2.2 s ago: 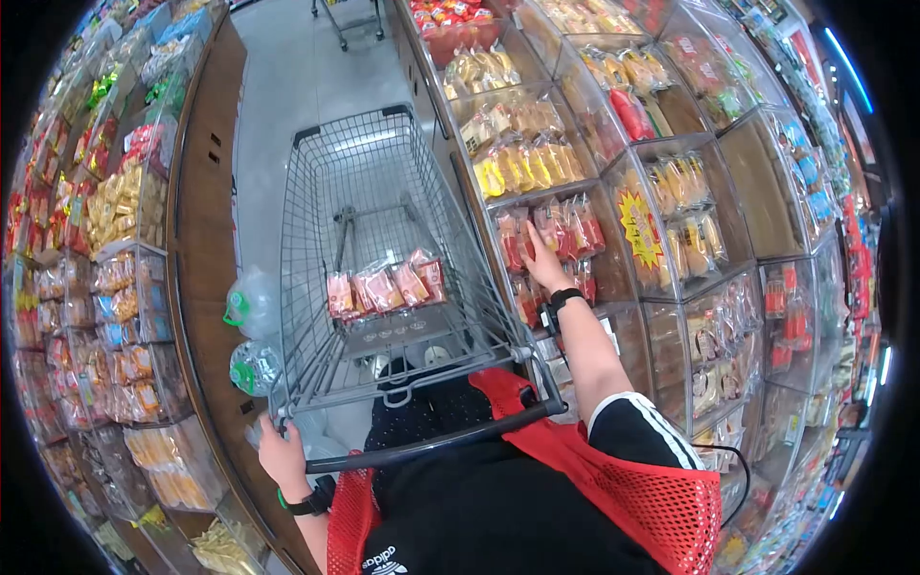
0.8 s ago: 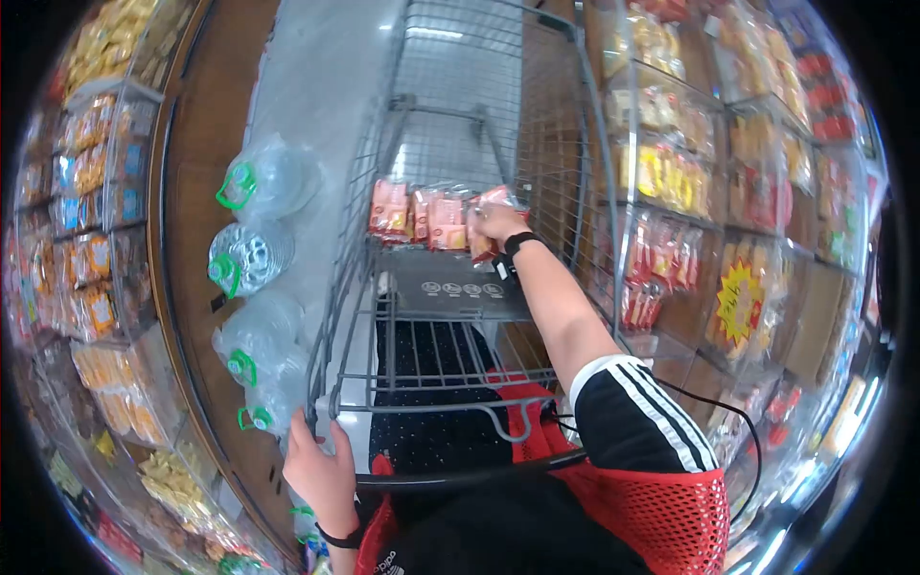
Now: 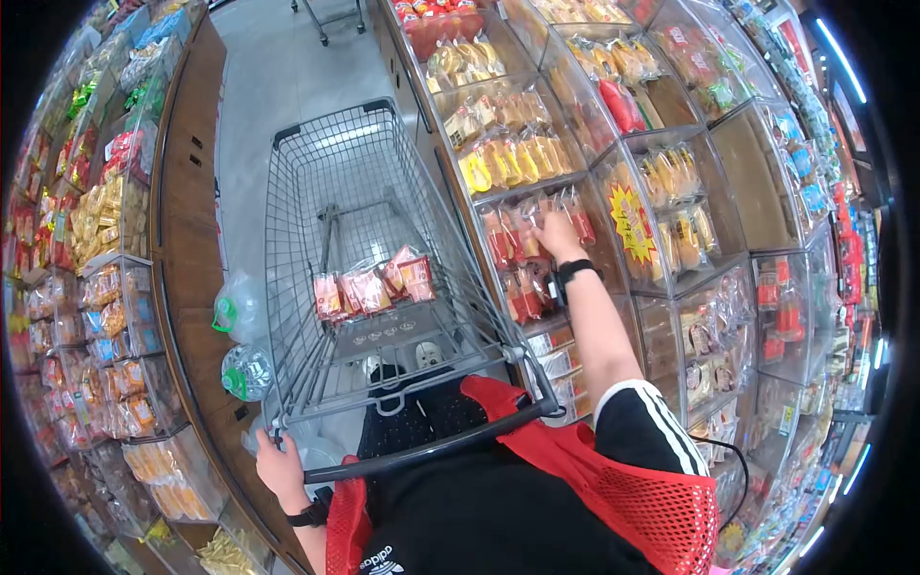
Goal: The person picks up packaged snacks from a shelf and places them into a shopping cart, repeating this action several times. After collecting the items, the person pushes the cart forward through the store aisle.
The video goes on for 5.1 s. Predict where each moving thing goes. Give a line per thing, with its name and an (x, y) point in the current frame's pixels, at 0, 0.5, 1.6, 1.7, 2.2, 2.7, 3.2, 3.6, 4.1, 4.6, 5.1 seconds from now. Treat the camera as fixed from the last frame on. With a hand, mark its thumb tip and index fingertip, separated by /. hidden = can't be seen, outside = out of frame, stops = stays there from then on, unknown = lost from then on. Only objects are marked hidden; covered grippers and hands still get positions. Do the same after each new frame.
red and pink snack packet: (535, 224) (504, 228) hidden hidden hidden hidden hidden hidden hidden hidden hidden
bunch of red and pink snack packets: (367, 289) (367, 289) (362, 290) (363, 291) (357, 299) (373, 279) (466, 233) (556, 293) (533, 294) (527, 296) (535, 300)
right hand: (531, 229)/(541, 222) (422, 255)/(421, 248) (358, 295)/(375, 264) (360, 294)/(379, 263) (348, 302)/(371, 283) (364, 280)/(386, 261) (483, 251)/(479, 202) (569, 303)/(571, 263) (520, 306)/(559, 266) (518, 309)/(528, 310) (542, 320)/(549, 304)

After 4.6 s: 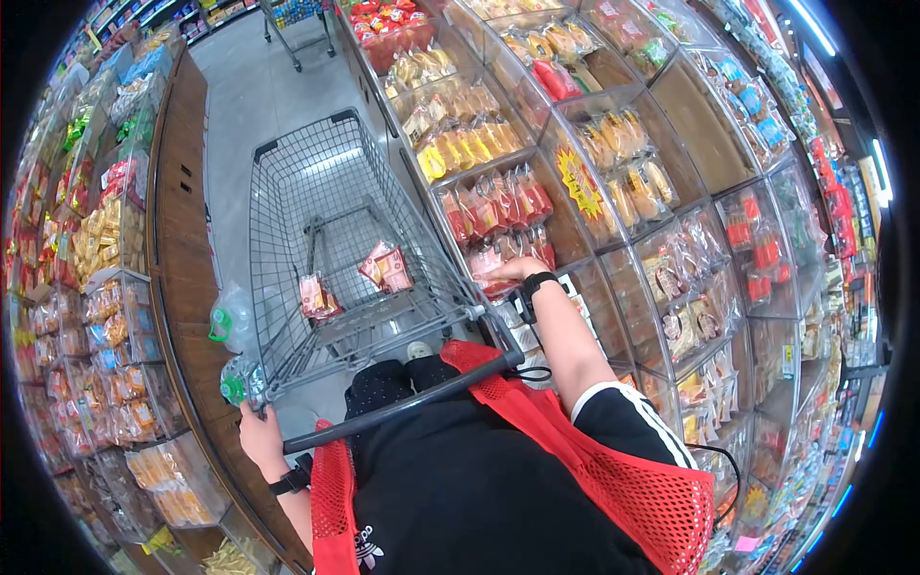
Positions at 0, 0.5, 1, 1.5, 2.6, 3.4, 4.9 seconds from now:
right hand: (482, 279)/(496, 283) (504, 284)/(512, 271) (479, 279)/(495, 243) (478, 270)/(484, 266) (495, 271)/(498, 261) (510, 266)/(511, 247) (381, 256)/(386, 257)

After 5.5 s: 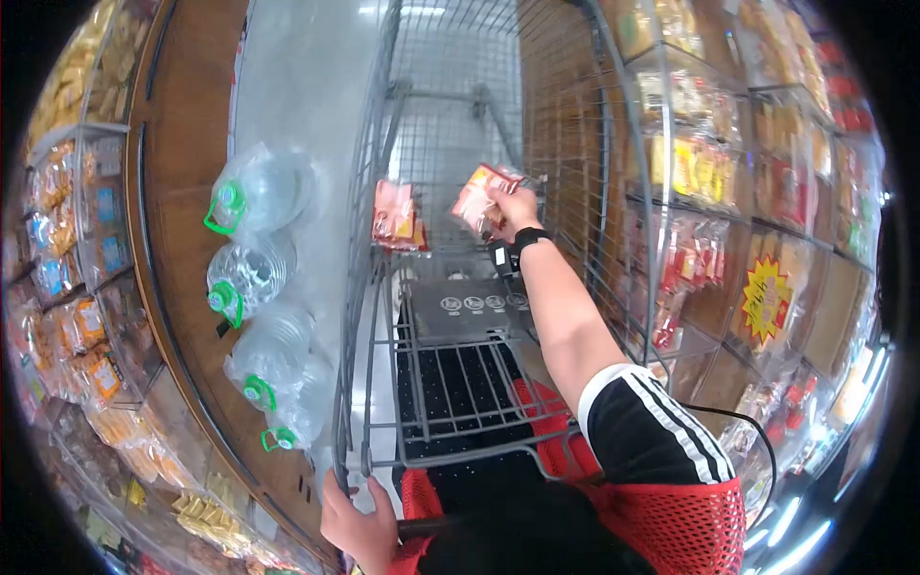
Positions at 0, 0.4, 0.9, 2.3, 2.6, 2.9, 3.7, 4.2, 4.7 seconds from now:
small bunch of red and pink snack packets: (486, 200) (750, 276) (699, 319) (680, 306) (670, 301) (724, 357) hidden hidden hidden
red and pink snack packet: hidden (512, 221) (512, 221) (512, 221) (512, 221) (512, 221) (511, 211) (405, 190) (422, 212)
right hand: (487, 193)/(490, 191) (745, 282)/(748, 253) (691, 322)/(699, 318) (682, 301)/(678, 290) (680, 293)/(683, 282) (734, 294)/(718, 284) (499, 205)/(525, 190) (408, 193)/(407, 196) (420, 209)/(420, 207)

